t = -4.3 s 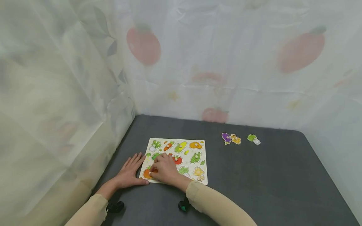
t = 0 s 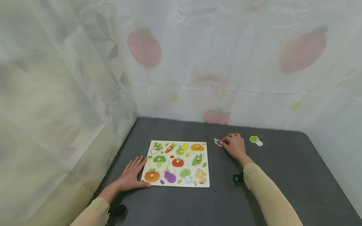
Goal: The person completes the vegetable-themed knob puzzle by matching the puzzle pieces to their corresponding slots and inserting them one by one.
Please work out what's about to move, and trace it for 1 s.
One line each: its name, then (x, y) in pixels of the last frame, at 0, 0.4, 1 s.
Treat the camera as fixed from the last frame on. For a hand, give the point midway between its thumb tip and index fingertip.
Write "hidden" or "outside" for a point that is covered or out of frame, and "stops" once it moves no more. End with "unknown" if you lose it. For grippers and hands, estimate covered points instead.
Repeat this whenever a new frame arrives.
purple eggplant puzzle piece: (221, 143) (218, 142) (194, 146)
right hand: (218, 143) (216, 143) (193, 148)

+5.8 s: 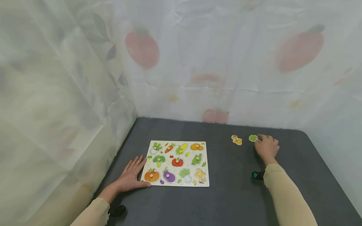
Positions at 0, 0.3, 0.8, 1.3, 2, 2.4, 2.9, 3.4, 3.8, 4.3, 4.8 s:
green and white cabbage puzzle piece: (255, 139) (256, 139) (255, 139) (254, 140) (251, 138) (237, 136) (216, 141) (196, 160) (188, 172) (186, 175) (185, 176)
right hand: (257, 138) (256, 138) (255, 139) (255, 141) (251, 139) (237, 136) (215, 143) (194, 162) (186, 173) (183, 177) (182, 177)

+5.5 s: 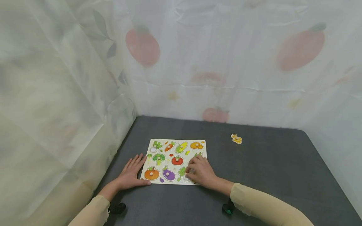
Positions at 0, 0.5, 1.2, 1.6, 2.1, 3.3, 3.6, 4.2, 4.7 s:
yellow mushroom puzzle piece: (236, 139) (236, 139) (236, 139) (236, 139) (236, 138) (235, 140) (234, 140) (233, 141) (219, 144)
right hand: (182, 176) (182, 175) (223, 141) (236, 138) (235, 139) (235, 140) (234, 140) (232, 141) (217, 144)

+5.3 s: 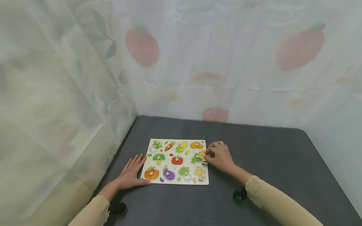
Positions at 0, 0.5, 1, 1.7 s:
yellow mushroom puzzle piece: (204, 157) (199, 169) (200, 173) (200, 174)
right hand: (201, 157) (196, 169) (196, 173) (196, 174)

